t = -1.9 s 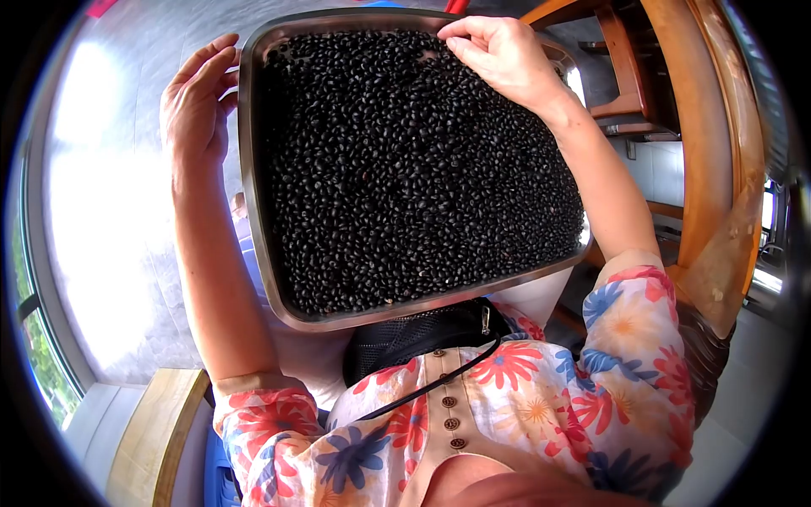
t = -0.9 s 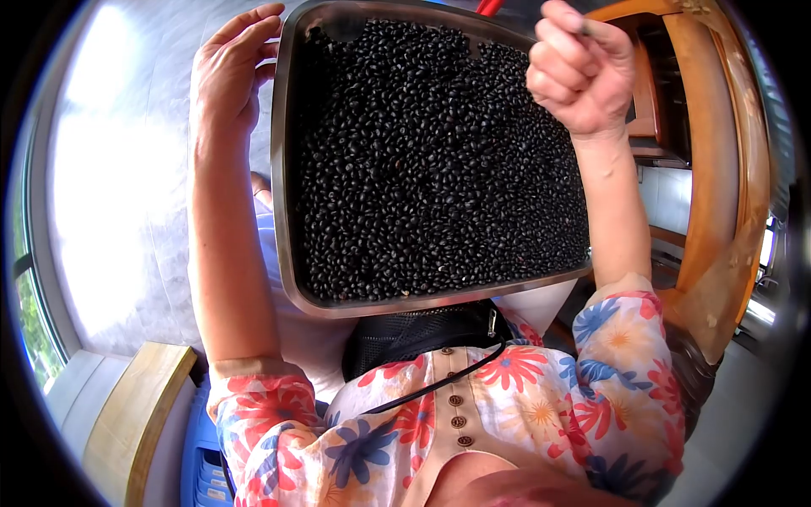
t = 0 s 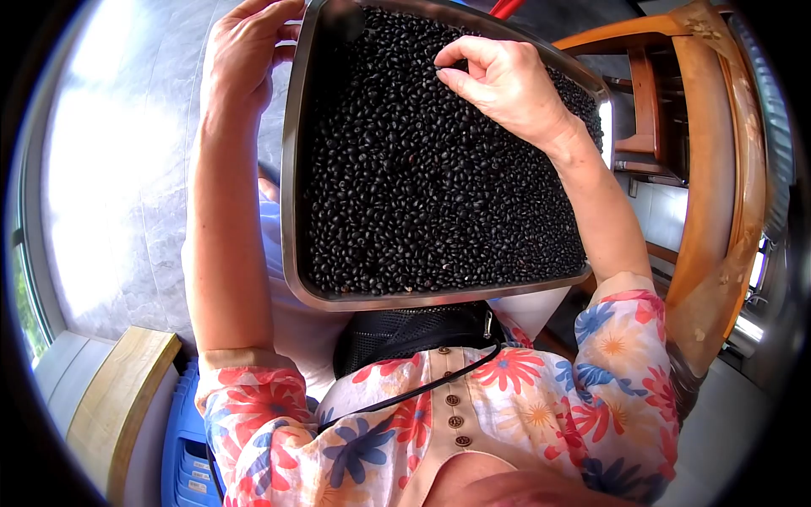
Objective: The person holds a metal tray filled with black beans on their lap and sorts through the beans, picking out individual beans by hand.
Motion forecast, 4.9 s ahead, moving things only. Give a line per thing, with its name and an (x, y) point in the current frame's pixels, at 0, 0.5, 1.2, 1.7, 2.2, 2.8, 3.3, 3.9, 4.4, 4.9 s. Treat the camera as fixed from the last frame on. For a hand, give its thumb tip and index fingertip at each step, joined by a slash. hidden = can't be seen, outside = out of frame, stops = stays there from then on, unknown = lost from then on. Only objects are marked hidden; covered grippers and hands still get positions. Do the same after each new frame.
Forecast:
left hand: (289, 0)/outside (288, 1)/outside outside (289, 1)/outside outside (294, 0)/outside (286, 3)/outside (272, 15)/(281, 8) (262, 11)/outside (267, 12)/(275, 0)
right hand: (442, 73)/(441, 59) (565, 25)/(553, 40) (432, 75)/(429, 64) (546, 21)/(518, 14) (467, 59)/(460, 52) (480, 51)/(469, 45) (685, 174)/(674, 184) (778, 324)/(770, 314) (772, 321)/(765, 312) (771, 315)/(769, 304)

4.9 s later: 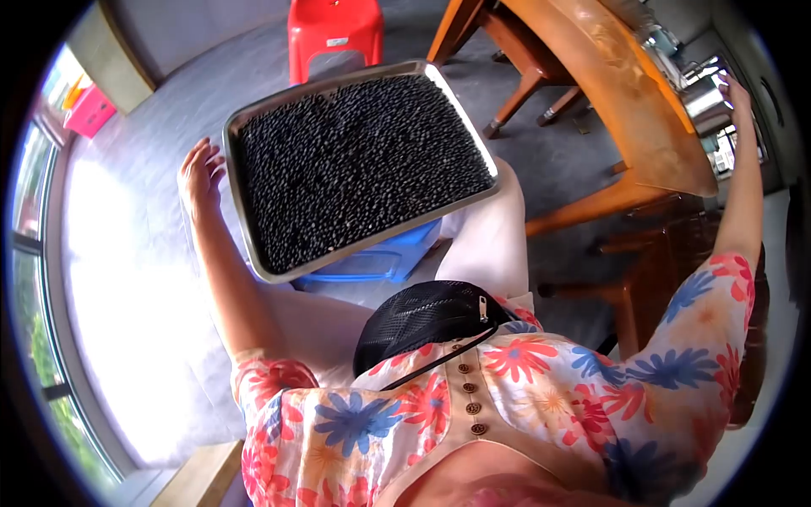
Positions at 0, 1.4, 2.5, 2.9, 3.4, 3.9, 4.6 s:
metal tray of black beans: (357, 167) (357, 167) (357, 183) (359, 185) (358, 177) stops
left hand: (205, 144)/(208, 138) (220, 125)/(225, 124) (224, 134)/(229, 132) (228, 131)/(234, 128) (227, 191)/(220, 192) (240, 188)/(236, 189) (240, 187)/(237, 188)
right hand: (724, 74)/(716, 70) (420, 86)/(419, 87) (428, 57)/(425, 62) (423, 62)/(417, 63) (420, 61)/(415, 62) (448, 53)/(442, 54) (418, 112)/(414, 108)

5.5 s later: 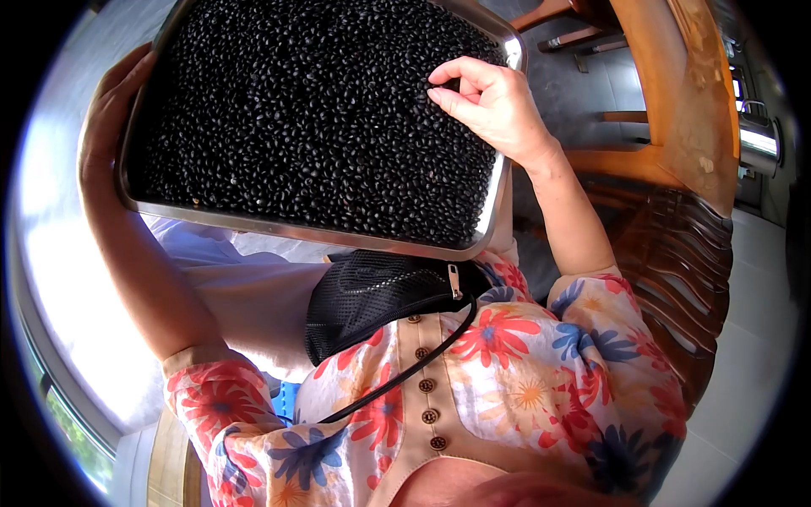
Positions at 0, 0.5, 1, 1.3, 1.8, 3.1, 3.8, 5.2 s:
right hand: (435, 94)/(435, 84) (453, 76)/(447, 76) (468, 67)/(464, 61) (456, 70)/(455, 61) (518, 35)/(509, 42) (458, 91)/(455, 85) (547, 45)/(528, 43) (454, 95)/(452, 85)

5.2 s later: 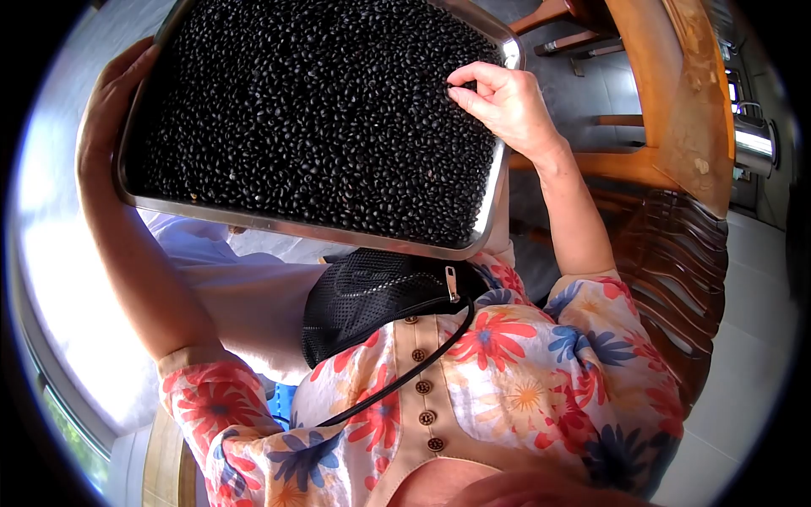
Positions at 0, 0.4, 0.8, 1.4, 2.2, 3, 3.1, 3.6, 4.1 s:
metal tray of black beans: (319, 106) (319, 107) (318, 108) (303, 111) (295, 113) (292, 116) (292, 116) (289, 115) (300, 108)
right hand: (454, 94)/(452, 84) (526, 54)/(514, 61) (550, 64)/(532, 61) (403, 128)/(391, 129) (336, 120)/(326, 106) (355, 172)/(336, 180) (336, 184)/(319, 185) (346, 50)/(330, 59) (388, 75)/(384, 86)

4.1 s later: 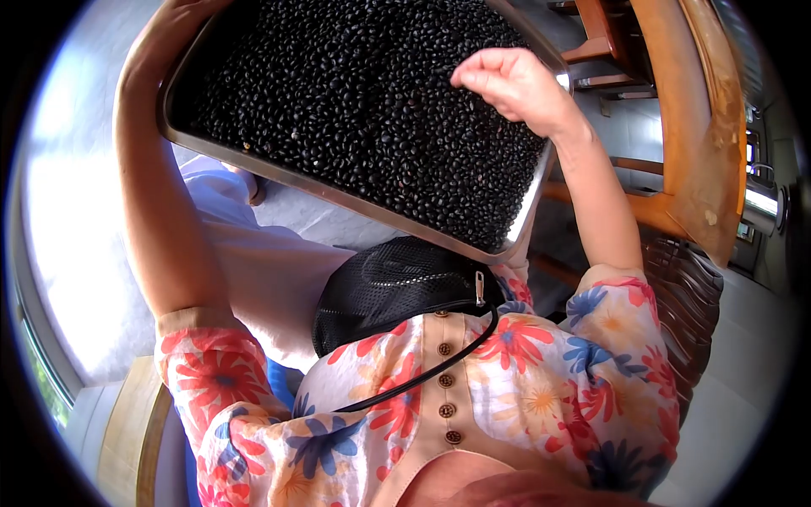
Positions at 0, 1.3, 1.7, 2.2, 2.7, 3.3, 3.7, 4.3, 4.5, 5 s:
right hand: (463, 80)/(455, 89) (479, 72)/(474, 64) (468, 67)/(468, 57) (465, 67)/(465, 62) (545, 54)/(526, 53) (474, 126)/(470, 111) (543, 96)/(526, 97) (492, 101)/(492, 93) (492, 100)/(491, 93) (477, 91)/(478, 80)

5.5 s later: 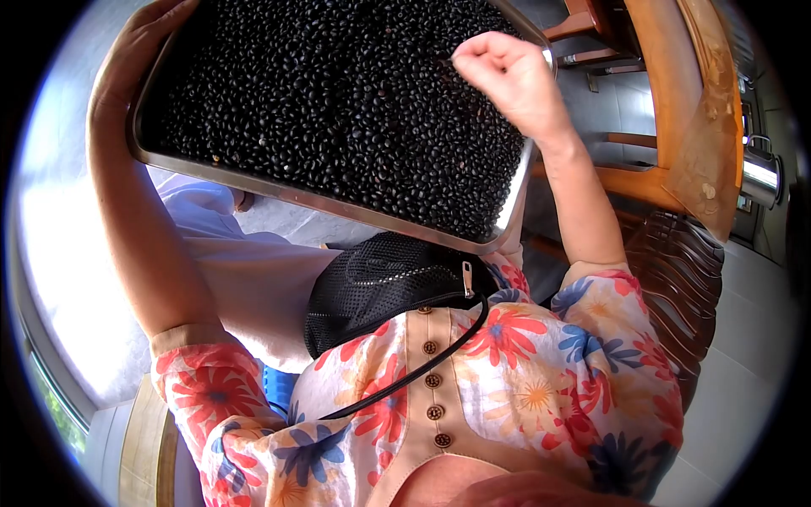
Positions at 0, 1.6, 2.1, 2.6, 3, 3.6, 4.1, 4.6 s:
right hand: (457, 61)/(454, 60) (424, 75)/(420, 62) (421, 66)/(419, 63) (529, 36)/(515, 36) (463, 60)/(461, 49) (460, 59)/(460, 52) (550, 36)/(529, 25) (459, 67)/(457, 59)

